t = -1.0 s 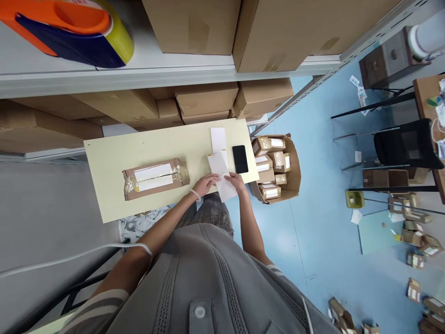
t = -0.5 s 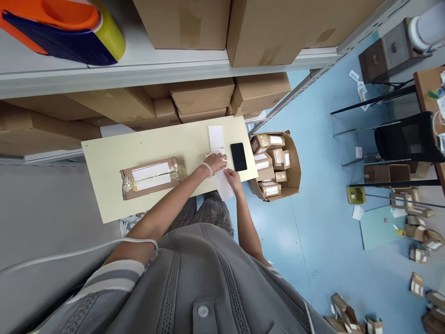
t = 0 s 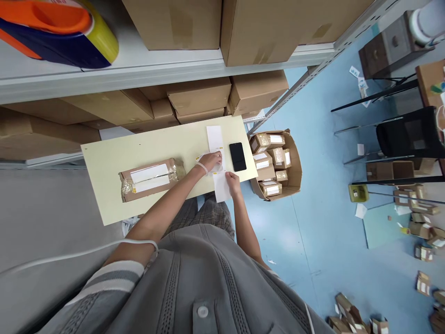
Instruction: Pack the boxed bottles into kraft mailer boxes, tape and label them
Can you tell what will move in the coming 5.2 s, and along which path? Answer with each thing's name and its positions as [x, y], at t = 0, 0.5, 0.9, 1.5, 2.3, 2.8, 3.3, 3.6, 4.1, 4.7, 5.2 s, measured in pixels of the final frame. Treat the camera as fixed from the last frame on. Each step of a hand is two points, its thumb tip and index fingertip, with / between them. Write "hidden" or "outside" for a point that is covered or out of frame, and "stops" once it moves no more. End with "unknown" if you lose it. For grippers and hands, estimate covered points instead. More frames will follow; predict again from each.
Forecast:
white shipping label: [222, 188] [236, 190] [224, 186] [113, 169] outside outside [5, 220] [13, 198] outside [11, 221] [47, 208]
white label backing paper: hidden hidden hidden hidden hidden hidden [3, 231] [5, 210] outside hidden hidden
left hand: [218, 162]/[219, 166] [219, 162]/[224, 163] [205, 177]/[209, 177] [96, 186]/[115, 183] outside/[13, 211] outside/[2, 222] outside/[3, 232] outside outside outside [30, 224]/[28, 217]
right hand: [226, 171]/[225, 178] [242, 176]/[241, 182] [228, 167]/[226, 173] [121, 180]/[112, 168] outside outside outside/[31, 211] [14, 191]/[44, 189] outside/[23, 191] outside/[33, 201] [53, 186]/[79, 186]

